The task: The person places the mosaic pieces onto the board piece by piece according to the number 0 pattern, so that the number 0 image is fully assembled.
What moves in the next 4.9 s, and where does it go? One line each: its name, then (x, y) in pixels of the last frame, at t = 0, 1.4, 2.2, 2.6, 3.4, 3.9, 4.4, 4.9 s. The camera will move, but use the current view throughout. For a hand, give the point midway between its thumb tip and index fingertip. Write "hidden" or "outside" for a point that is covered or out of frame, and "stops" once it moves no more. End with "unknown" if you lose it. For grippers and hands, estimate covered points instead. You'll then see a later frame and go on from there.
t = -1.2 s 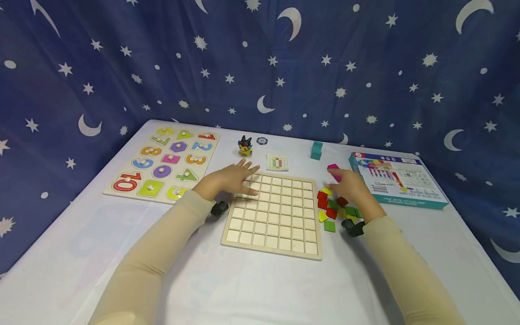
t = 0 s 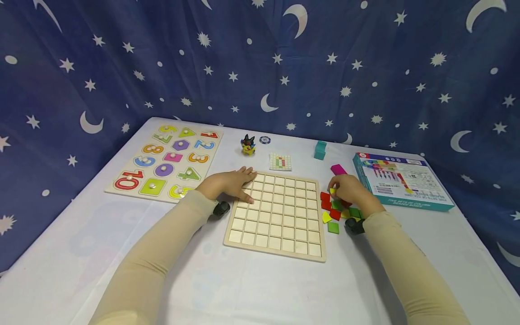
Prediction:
yellow quarter-circle tile: (332, 191) (284, 182) (269, 188) stops
right hand: (330, 194) (285, 181) (270, 185) (273, 184) (336, 196) (342, 209) (342, 215) (340, 208)

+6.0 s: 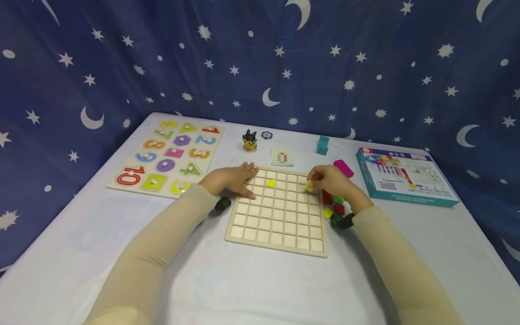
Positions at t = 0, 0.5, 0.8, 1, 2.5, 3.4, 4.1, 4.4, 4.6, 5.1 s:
yellow quarter-circle tile: (309, 187) (293, 187) stops
red square tile: hidden hidden hidden hidden (346, 195) (334, 187) (290, 181) (281, 185) stops
right hand: (308, 184) (289, 182) (287, 184) (287, 185) (343, 197) (332, 183) (288, 177) (278, 180) (278, 182) (289, 178)

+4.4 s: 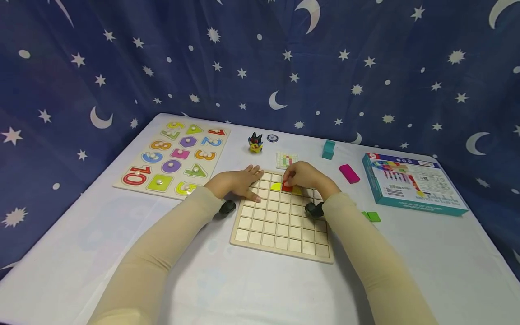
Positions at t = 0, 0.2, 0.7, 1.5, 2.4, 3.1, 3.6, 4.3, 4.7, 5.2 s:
red square tile: hidden hidden hidden (333, 195) (333, 192) (307, 192) (298, 199) stops
right hand: (284, 184) (283, 185) (294, 182) (329, 193) (331, 188) (305, 187) (295, 195) (293, 196) (313, 195) (330, 203)

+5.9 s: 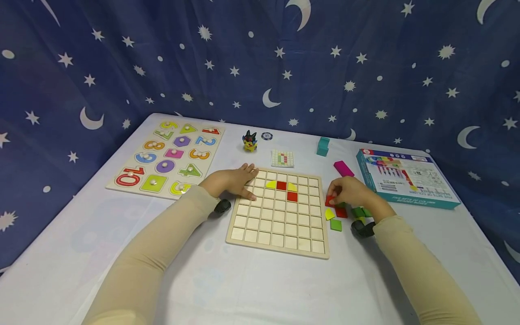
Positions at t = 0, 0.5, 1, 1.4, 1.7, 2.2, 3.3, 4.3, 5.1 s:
red square tile: (330, 200) (326, 198) (301, 201) (293, 204) stops
red square tile: (341, 212) (341, 212) (341, 212) hidden hidden hidden (339, 212) (341, 214) (302, 208)
right hand: (329, 201) (326, 196) (301, 198) (293, 200) (291, 203) (292, 204) (336, 212) (339, 211) (300, 205)

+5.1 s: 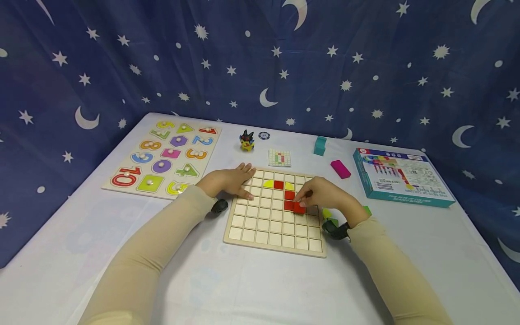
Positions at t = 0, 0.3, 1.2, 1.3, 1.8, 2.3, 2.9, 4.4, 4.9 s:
red square tile: (299, 208) (289, 215) stops
yellow quarter-circle tile: (327, 213) (327, 213) (327, 213) (327, 213) (325, 213) (326, 214) (324, 212) (289, 226) (287, 227)
right hand: (298, 204) (287, 209) (297, 208) (306, 208) (324, 211) (326, 213) (323, 209) (288, 227) (284, 227)

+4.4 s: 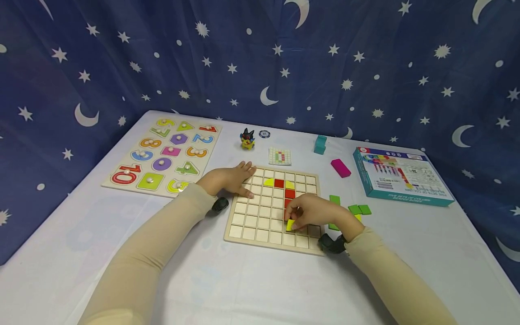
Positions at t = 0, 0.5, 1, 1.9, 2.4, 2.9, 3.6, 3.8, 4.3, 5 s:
green square tile: (333, 226) (333, 226) (333, 226) (333, 226) (333, 223) (331, 221) (305, 218) (292, 218) (277, 223) (276, 225)
right hand: (289, 226) (285, 226) (286, 225) (322, 215) (330, 224) (330, 222) (304, 214) (291, 216) (274, 220) (279, 217)

